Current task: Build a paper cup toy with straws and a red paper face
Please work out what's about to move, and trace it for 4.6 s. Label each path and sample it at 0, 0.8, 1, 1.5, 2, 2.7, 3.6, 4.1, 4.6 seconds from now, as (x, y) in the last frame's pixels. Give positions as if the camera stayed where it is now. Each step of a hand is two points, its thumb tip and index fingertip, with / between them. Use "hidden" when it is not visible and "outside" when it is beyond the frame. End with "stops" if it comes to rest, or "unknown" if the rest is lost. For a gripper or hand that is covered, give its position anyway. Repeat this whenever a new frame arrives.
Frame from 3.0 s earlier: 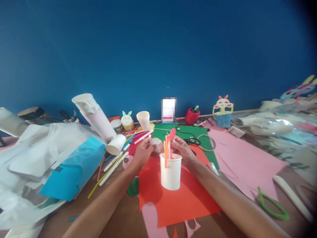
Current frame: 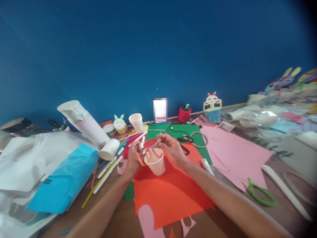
white paper cup toy with straws and red face: (156, 161) (161, 162) (160, 162) (160, 163) (158, 163) (160, 160) (162, 160) (165, 159) (166, 160)
roll of clear tape: (142, 147) (144, 146) (143, 147) (141, 149) (139, 148) (137, 143) (134, 153) (137, 157) (139, 160)
left hand: (147, 149)/(143, 146) (145, 149)/(142, 145) (145, 150)/(142, 145) (145, 150)/(144, 149) (142, 150)/(141, 150) (140, 144)/(136, 142) (136, 150)/(134, 151) (142, 153)/(144, 147) (143, 155)/(149, 147)
right hand: (159, 143)/(158, 137) (160, 142)/(160, 142) (161, 142)/(161, 141) (160, 142)/(160, 141) (160, 142)/(160, 141) (164, 139)/(163, 139) stops

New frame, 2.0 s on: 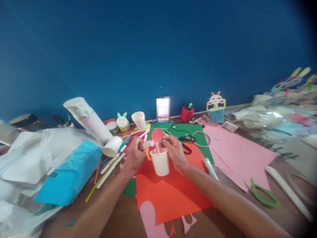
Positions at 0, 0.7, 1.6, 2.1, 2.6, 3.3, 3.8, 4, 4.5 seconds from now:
white paper cup toy with straws and red face: (160, 161) (163, 157) (164, 157) (168, 157) stops
roll of clear tape: (142, 145) (140, 140) (137, 150) (140, 154) (141, 157) hidden hidden hidden hidden
left hand: (145, 147)/(143, 148) (143, 141)/(139, 139) (139, 147)/(137, 148) (145, 151)/(147, 145) (145, 153)/(151, 144) (148, 149)/(146, 149) (149, 150)/(148, 151) (151, 148)/(148, 150) (152, 148)/(148, 150)

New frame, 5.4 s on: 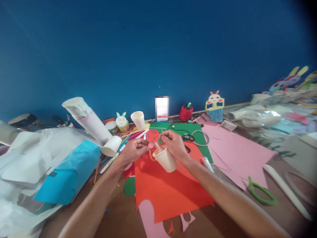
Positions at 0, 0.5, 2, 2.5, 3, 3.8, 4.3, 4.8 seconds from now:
white paper cup toy with straws and red face: (165, 159) (166, 159) (158, 162) (156, 164) (157, 166) (156, 166) (155, 165) (156, 168)
left hand: (150, 149)/(149, 146) (150, 149)/(150, 146) (146, 148)/(144, 147) stops
right hand: (162, 137)/(160, 137) (162, 137)/(160, 136) (161, 140)/(159, 140) (160, 139)/(158, 142) (159, 140)/(159, 145) (158, 141)/(159, 137) (159, 140)/(157, 141) (157, 144)/(158, 147)

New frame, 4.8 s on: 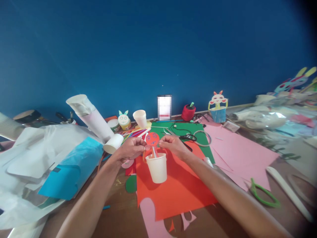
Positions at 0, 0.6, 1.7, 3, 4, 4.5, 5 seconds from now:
white paper cup toy with straws and red face: (158, 167) (159, 171) (167, 150) hidden (164, 155) stops
roll of clear tape: hidden hidden (142, 154) (145, 157) (158, 136) stops
right hand: (159, 142)/(160, 145) (156, 148)/(152, 144) (144, 164)/(145, 159) (149, 166)/(149, 163) (163, 138)/(160, 141) stops

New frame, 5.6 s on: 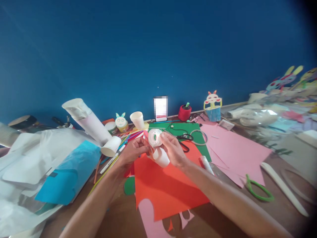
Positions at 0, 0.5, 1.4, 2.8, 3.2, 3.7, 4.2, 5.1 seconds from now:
white paper cup toy with straws and red face: (160, 157) (161, 161) (161, 161) (146, 171) (140, 171) (137, 170) (135, 170) (138, 169)
roll of clear tape: (155, 138) (158, 137) (167, 128) (161, 139) (151, 149) (151, 150) (150, 149) (161, 144)
left hand: (152, 148)/(148, 147) (153, 148)/(148, 148) (152, 148)/(147, 148) (142, 152)/(145, 149) (140, 151)/(144, 148) (138, 150)/(143, 145) stops
right hand: (161, 135)/(156, 140) (162, 131)/(155, 135) (165, 128)/(165, 130) (160, 140)/(166, 136) (161, 136)/(159, 138) (153, 147)/(156, 143) (152, 153)/(152, 150) (162, 146)/(158, 145)

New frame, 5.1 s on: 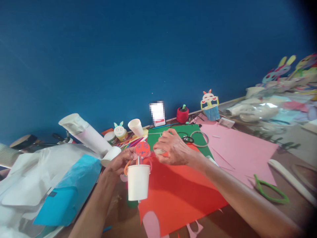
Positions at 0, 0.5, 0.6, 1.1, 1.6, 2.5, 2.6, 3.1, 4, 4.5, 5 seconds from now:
white paper cup toy with straws and red face: (138, 180) (138, 180) (139, 180) (143, 168) (138, 174) (142, 172) (142, 173) (146, 176) (148, 176) (149, 179) (149, 179)
roll of clear tape: (159, 151) (164, 151) (164, 151) (162, 156) (162, 155) (164, 153) (164, 153) (165, 153) (166, 157) (165, 159) (164, 159)
left hand: (135, 159)/(141, 154) (136, 159)/(138, 156) (136, 158)/(137, 156) (136, 155)/(134, 152) (136, 156)/(137, 151) (141, 153)/(142, 152) (142, 153)/(143, 152) (146, 156)/(147, 155) (147, 157)/(148, 152) (148, 158)/(148, 155) (149, 158)/(148, 157)
right hand: (161, 153)/(157, 153) (160, 153)/(162, 151) (162, 152)/(160, 150) (156, 159)/(158, 155) (158, 154)/(158, 154) (159, 150)/(159, 150) (160, 151)/(160, 150) (158, 152)/(160, 151) (156, 152)/(159, 152) stops

